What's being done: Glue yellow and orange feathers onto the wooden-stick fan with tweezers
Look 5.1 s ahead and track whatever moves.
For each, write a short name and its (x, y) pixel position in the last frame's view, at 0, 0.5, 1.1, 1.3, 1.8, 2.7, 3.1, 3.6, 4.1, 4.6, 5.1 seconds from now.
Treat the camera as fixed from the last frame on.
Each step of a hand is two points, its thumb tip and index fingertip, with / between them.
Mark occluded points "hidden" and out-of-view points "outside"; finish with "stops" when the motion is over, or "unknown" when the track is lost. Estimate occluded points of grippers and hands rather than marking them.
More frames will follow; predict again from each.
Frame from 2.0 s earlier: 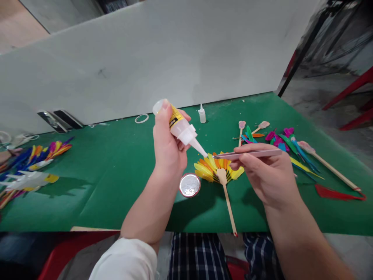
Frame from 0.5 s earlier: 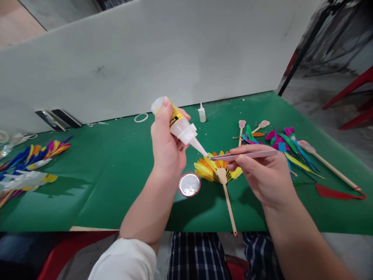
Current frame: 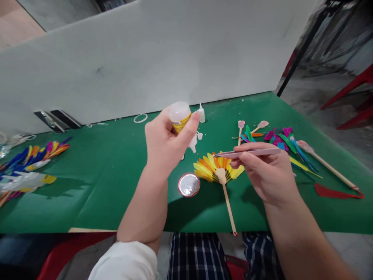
pink metal tweezers: (248, 153) (246, 154) (244, 157) stops
left hand: (198, 113)/(190, 126) (177, 98)/(193, 120) (158, 91)/(189, 119) (160, 92)/(188, 119) (160, 92)/(187, 120) (165, 90)/(188, 120) (166, 92)/(188, 119) (164, 92)/(188, 119) (161, 92)/(187, 120) (165, 93)/(188, 119) (161, 93)/(189, 121)
right hand: (238, 153)/(237, 149) (236, 155)/(235, 151) (232, 157)/(232, 154) stops

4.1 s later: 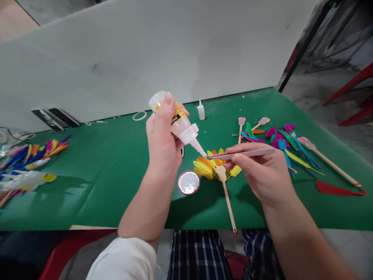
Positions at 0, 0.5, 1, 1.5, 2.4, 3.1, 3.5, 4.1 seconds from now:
glue bottle with yellow label: (177, 120) (178, 120) (178, 120) (180, 121) (185, 101) (196, 130) (199, 135) (198, 136)
pink metal tweezers: (241, 155) (242, 154) (243, 153) (245, 152) (280, 135) (257, 152) (255, 156) (255, 156)
left hand: (156, 87)/(185, 116) (161, 88)/(186, 116) (156, 87)/(187, 117) (161, 85)/(188, 118) (179, 103)/(187, 99) (201, 136)/(194, 125) (203, 143)/(194, 122) (201, 145)/(188, 121)
right hand: (229, 155)/(229, 151) (230, 155)/(229, 150) (231, 154)/(230, 150) (233, 152)/(233, 149) (264, 133)/(264, 129) (248, 154)/(245, 157) (247, 157)/(244, 162) (246, 159)/(240, 158)

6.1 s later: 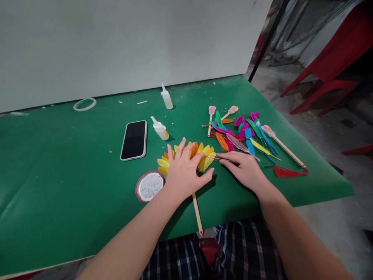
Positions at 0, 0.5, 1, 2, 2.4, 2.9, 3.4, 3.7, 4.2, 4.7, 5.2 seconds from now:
glue bottle with yellow label: (160, 130) (160, 130) (160, 130) (160, 130) (160, 130) (160, 130) (160, 128) (160, 128) (140, 129) (106, 142) (102, 148)
pink metal tweezers: (225, 158) (225, 158) (225, 158) (228, 156) (231, 153) (237, 150) (243, 144) (213, 127) (203, 143) (185, 172) (164, 172)
left hand: (211, 170)/(204, 156) (213, 171)/(206, 156) (213, 171)/(207, 156) (213, 171)/(207, 157) (212, 169)/(206, 156) (174, 147)/(172, 139) (166, 134)/(161, 125) (166, 134)/(163, 128) (137, 134)/(145, 126) (94, 137)/(109, 141) (72, 132)/(99, 148)
right hand: (221, 160)/(215, 156) (221, 160)/(214, 156) (221, 160)/(215, 156) (225, 157)/(219, 152) (229, 154)/(222, 149) (234, 150)/(229, 144) (238, 143)/(235, 140) (205, 116)/(199, 129) unknown

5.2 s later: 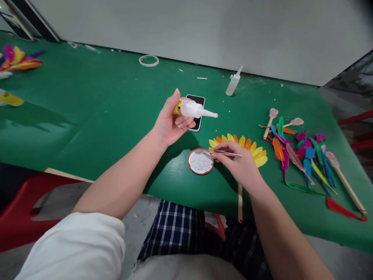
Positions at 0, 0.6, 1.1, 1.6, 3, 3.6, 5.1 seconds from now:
glue bottle with yellow label: (191, 109) (181, 108) (180, 108) (181, 108) hidden hidden hidden
pink metal tweezers: (224, 153) (229, 150) (223, 155) (221, 155) outside hidden outside
left hand: (173, 83)/(190, 108) (166, 81)/(187, 103) (168, 85)/(181, 106) (168, 84)/(183, 105) unknown
right hand: (213, 154)/(214, 150) (217, 150)/(216, 150) (213, 156)/(211, 155) (212, 157)/(209, 155) outside unknown

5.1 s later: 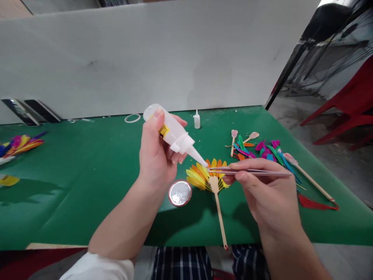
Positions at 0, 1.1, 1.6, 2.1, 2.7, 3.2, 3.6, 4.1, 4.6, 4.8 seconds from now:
glue bottle with yellow label: (173, 132) (173, 132) (174, 132) (175, 132) (176, 131) (175, 131) (176, 131) (184, 131) (192, 121) (195, 132)
pink metal tweezers: (249, 171) (245, 168) (244, 166) (241, 164) (240, 163) (239, 162) (240, 161) (245, 155) (245, 152) (260, 148)
left hand: (161, 107)/(185, 127) (165, 109)/(185, 129) (165, 109)/(186, 127) (166, 108)/(185, 128) (165, 107)/(186, 126) (166, 106)/(186, 126) (169, 106)/(187, 127) (174, 111)/(191, 124) (194, 130)/(186, 121) (199, 139)/(192, 130)
right hand: (232, 172)/(236, 167) (230, 169)/(231, 163) (230, 165)/(231, 161) (233, 162)/(231, 159) (232, 161)/(231, 158) (234, 159)/(231, 158) (234, 157)/(232, 157) (235, 151)/(234, 150) (234, 148)/(234, 147) (247, 144)/(247, 143)

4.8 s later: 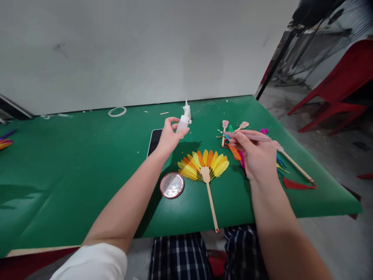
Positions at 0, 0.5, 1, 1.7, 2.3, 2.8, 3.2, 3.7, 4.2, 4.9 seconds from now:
glue bottle with yellow label: (184, 123) (185, 135) stops
pink metal tweezers: (248, 136) (247, 136) (246, 137) (249, 139) (235, 152) (239, 161) (236, 161) (235, 162) (235, 163) (229, 178)
left hand: (189, 130)/(181, 122) (191, 143)/(186, 134) (189, 148)/(183, 124) (204, 167)/(193, 174) (206, 156)/(203, 156) (203, 154)/(206, 150) (206, 151)/(211, 153) (209, 156)/(212, 156) (209, 157)/(214, 157) (206, 154)/(213, 154)
right hand: (235, 132)/(236, 132) (238, 132)/(238, 132) (235, 134)/(235, 134) (236, 138)/(235, 139) (225, 154)/(224, 153) (231, 160)/(226, 156) (231, 163)/(227, 157) (231, 164)/(226, 159) (230, 164)/(225, 160) (225, 174)/(223, 174)

